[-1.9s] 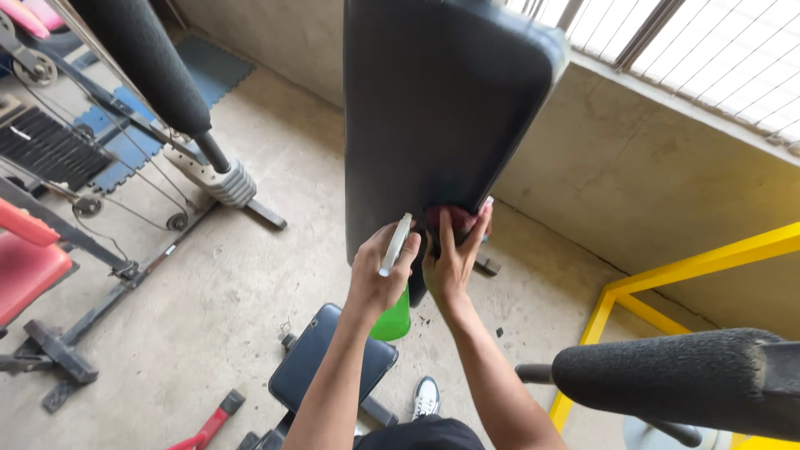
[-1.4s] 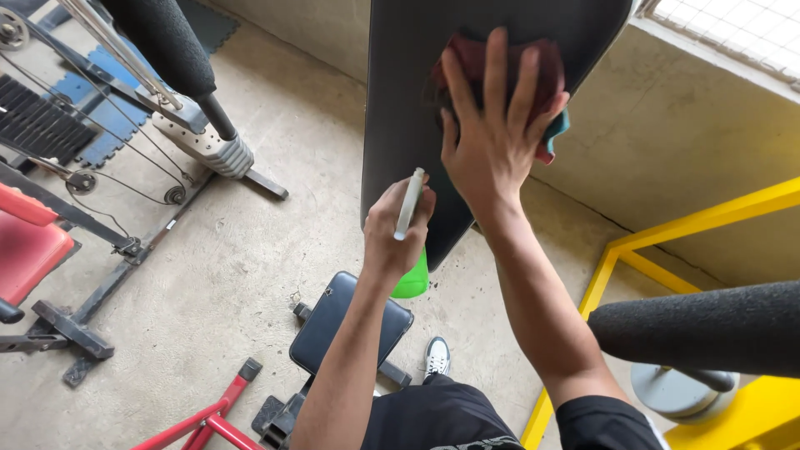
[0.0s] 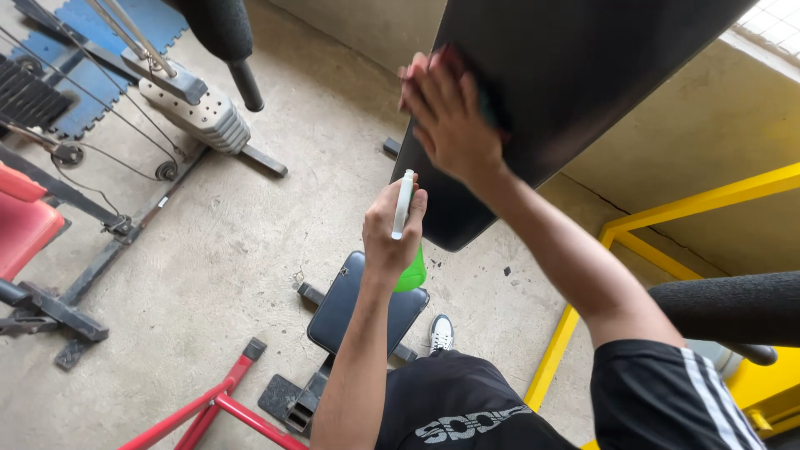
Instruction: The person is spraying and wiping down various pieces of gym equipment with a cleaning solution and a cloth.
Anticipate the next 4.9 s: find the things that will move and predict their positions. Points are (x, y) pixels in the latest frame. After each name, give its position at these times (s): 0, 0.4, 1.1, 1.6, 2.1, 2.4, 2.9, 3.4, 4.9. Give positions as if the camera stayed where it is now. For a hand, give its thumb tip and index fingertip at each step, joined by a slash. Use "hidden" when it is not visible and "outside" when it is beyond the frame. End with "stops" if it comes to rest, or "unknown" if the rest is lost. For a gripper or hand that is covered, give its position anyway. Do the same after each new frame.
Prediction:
green spray bottle with white nozzle: (406, 245) (397, 264) (421, 273) (434, 272) (452, 277) (455, 279) (470, 281) (482, 289) (529, 344)
maroon and grey cleaning cloth: (452, 90) (479, 158) (467, 206) (454, 227) (495, 170) (486, 220) (522, 203) (483, 228) (608, 354)
left hand: (420, 190)/(414, 177) (402, 213)/(405, 202) (436, 232)/(435, 225) (451, 237)/(444, 225) (470, 239)/(462, 227) (474, 243)/(465, 229) (487, 245)/(477, 238) (491, 253)/(477, 243) (568, 327)/(565, 306)
right hand: (415, 131)/(406, 85) (460, 181)/(441, 151) (460, 218)/(440, 194) (442, 237)/(427, 214) (480, 183)/(475, 154) (477, 234)/(466, 216) (513, 213)/(521, 192) (487, 223)/(479, 209) (633, 358)/(620, 326)

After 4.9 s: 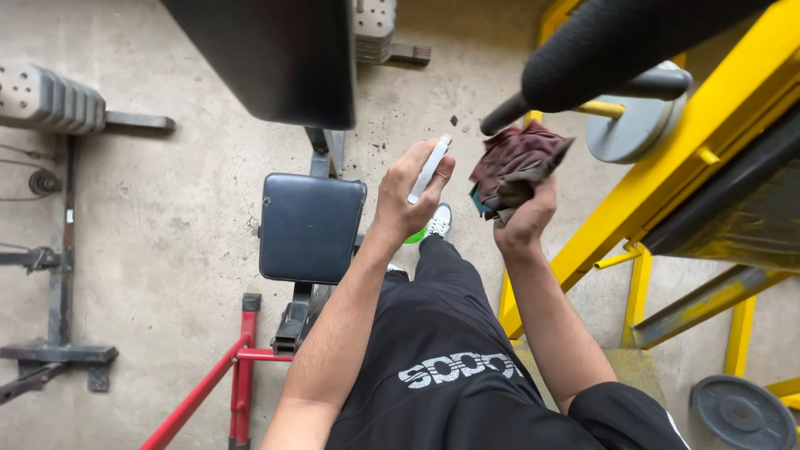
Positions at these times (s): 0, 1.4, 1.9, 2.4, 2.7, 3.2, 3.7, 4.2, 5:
green spray bottle with white nozzle: (421, 199) (510, 195) (570, 188) (558, 183) (553, 173) (548, 176) (546, 185) (605, 198) outside
maroon and grey cleaning cloth: (516, 169) (500, 125) (675, 115) (596, 92) (596, 95) (596, 91) (634, 90) (676, 137) outside
left hand: (452, 161)/(447, 138) (530, 146)/(511, 137) (600, 142)/(592, 120) (594, 140)/(588, 128) (593, 130)/(586, 122) (588, 137)/(582, 130) (592, 146)/(582, 142) (658, 173)/(641, 170) outside
right hand: (540, 161)/(520, 132) (498, 140)/(484, 123) (679, 124)/(715, 88) (590, 86)/(589, 60) (588, 68)/(592, 75) (594, 88)/(614, 64) (604, 84)/(613, 49) (668, 151)/(693, 128) outside/(799, 219)

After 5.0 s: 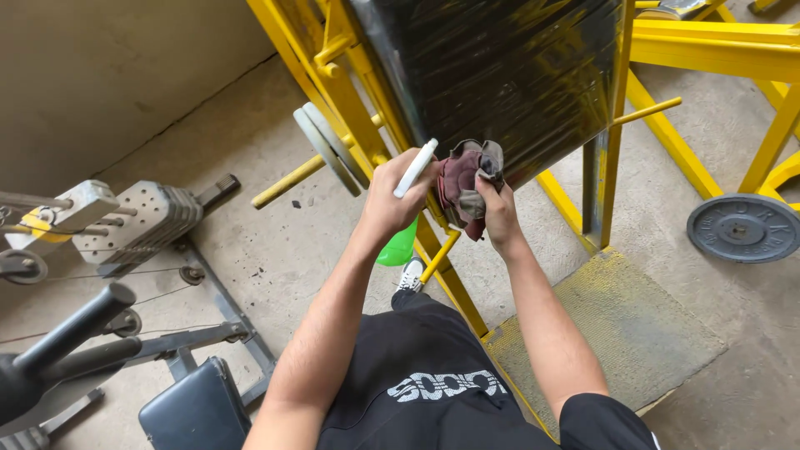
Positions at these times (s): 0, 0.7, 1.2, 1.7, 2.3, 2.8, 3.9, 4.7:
green spray bottle with white nozzle: (404, 212) (432, 106) (416, 78) (387, 41) (375, 63) (391, 82) (409, 108) (419, 105)
maroon and grey cleaning cloth: (468, 185) (495, 171) (506, 94) (498, 75) (501, 86) (459, 117) (521, 88) (534, 84)
left hand: (435, 167)/(430, 171) (470, 52)/(457, 64) (464, 31)/(448, 45) (433, 12)/(416, 16) (422, 42)/(413, 47) (439, 62)/(429, 68) (458, 82)/(446, 88) (470, 69)/(455, 77)
right hand: (481, 176)/(465, 177) (506, 164)/(495, 169) (502, 95)/(494, 92) (474, 37)/(485, 27) (490, 84)/(514, 77) (445, 120)/(461, 105) (513, 79)/(535, 71) (529, 74)/(556, 76)

